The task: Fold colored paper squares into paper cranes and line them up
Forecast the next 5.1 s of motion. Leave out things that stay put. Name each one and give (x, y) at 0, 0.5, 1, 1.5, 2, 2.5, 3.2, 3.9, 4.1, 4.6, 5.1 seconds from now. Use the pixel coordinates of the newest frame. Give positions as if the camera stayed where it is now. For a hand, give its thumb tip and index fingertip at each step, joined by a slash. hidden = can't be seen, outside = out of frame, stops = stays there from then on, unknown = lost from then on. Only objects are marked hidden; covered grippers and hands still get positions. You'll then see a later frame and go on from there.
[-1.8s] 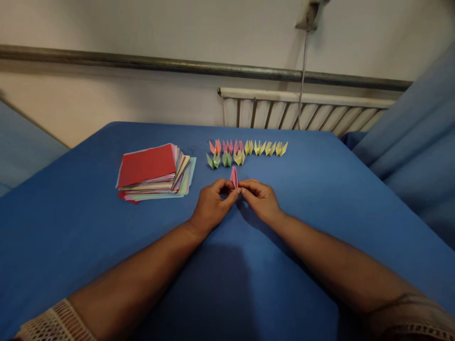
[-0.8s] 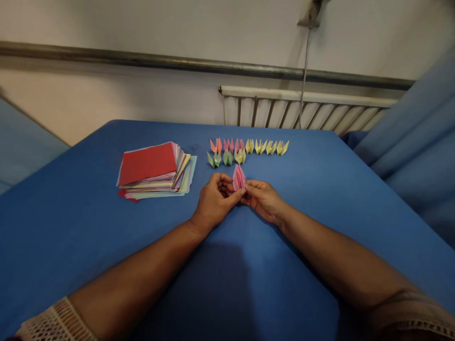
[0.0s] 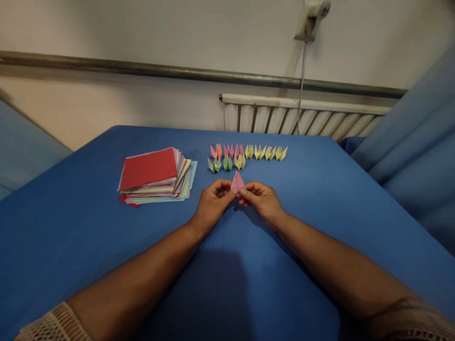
pink paper crane: (237, 185) (239, 183) (234, 188) (239, 193) (241, 195) (240, 196) (243, 197) (239, 191) (239, 189) (243, 189) (244, 191)
left hand: (240, 191)/(236, 190) (240, 191)/(238, 189) (239, 193)/(233, 195) (245, 196)/(240, 191) (248, 198)/(243, 194) (247, 197)/(241, 192) (248, 199)/(243, 195) (244, 195)/(238, 189) stops
right hand: (240, 190)/(241, 193) (242, 188)/(243, 193) (237, 194)/(238, 196) (246, 193)/(250, 190) (247, 192)/(246, 191) (252, 188)/(252, 189) (249, 191)/(249, 192) (235, 202)/(240, 206) (240, 198)/(244, 205) (239, 202)/(238, 197) (240, 203)/(236, 202)

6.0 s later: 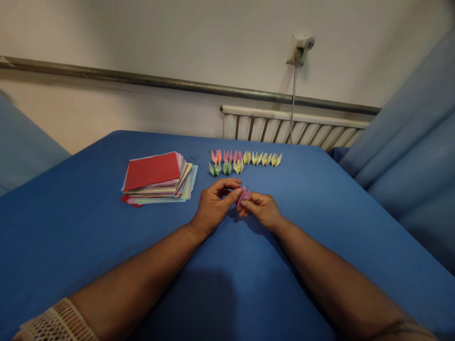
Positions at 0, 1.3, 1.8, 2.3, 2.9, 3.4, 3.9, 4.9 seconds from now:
pink paper crane: (243, 197) (244, 193) (244, 191) (245, 190) (246, 187) (246, 187) (245, 188) (234, 192)
left hand: (241, 191)/(239, 189) (242, 195)/(242, 191) (243, 195)/(244, 193) (241, 190)/(238, 192) (245, 195)/(240, 193) (240, 193)/(244, 197) (246, 194)/(245, 186) (242, 192)/(240, 192)

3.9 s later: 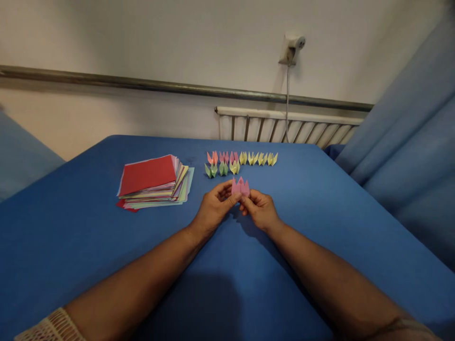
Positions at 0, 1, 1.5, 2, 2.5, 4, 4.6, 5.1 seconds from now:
pink paper crane: (240, 189) (231, 193) (235, 198) (236, 201) (237, 204) (238, 203) (235, 200) (236, 199)
left hand: (242, 195)/(241, 187) (238, 193)/(236, 193) (243, 196)/(241, 198) (244, 198)/(242, 200) (246, 199)/(242, 205) (246, 201)/(240, 204) (244, 198)/(240, 201) (244, 198)/(241, 200)
right hand: (239, 197)/(241, 206) (235, 204)/(235, 212) (243, 194)/(244, 196) (242, 195)/(243, 197) (245, 201)/(239, 194) (248, 201)/(244, 202) stops

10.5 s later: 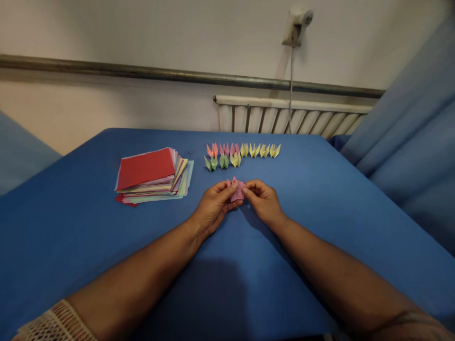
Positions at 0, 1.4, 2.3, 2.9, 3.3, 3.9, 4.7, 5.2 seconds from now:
left hand: (239, 185)/(240, 185) (240, 187)/(239, 179) (238, 198)/(237, 199) (232, 201)/(234, 200) (234, 199)/(231, 200) (236, 198)/(236, 196) (238, 196)/(239, 193) (238, 194)/(238, 197)
right hand: (242, 189)/(244, 191) (246, 190)/(246, 189) (243, 197)/(245, 196) (247, 196)/(249, 196) (250, 197)/(250, 197) (246, 197)/(247, 192) (246, 191)/(246, 193) (245, 191)/(246, 196)

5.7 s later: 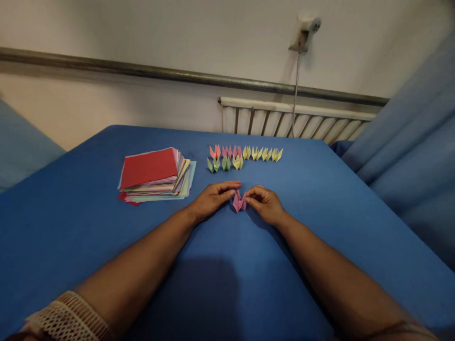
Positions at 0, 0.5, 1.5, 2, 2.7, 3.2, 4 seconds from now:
pink paper crane: (240, 203) (237, 210) (236, 207) (235, 209) (249, 172) (247, 163) (244, 163)
left hand: (238, 193)/(242, 187) (239, 196)/(237, 203) (236, 194)/(243, 192) (237, 197)/(234, 204) (230, 183)/(234, 181) (230, 186)/(232, 185) (230, 186)/(231, 185)
right hand: (245, 199)/(244, 201) (242, 205)/(241, 206) (244, 205)/(242, 207) (241, 205)/(239, 207) (257, 171)/(253, 170) (253, 162)/(250, 162) (250, 165)/(248, 163)

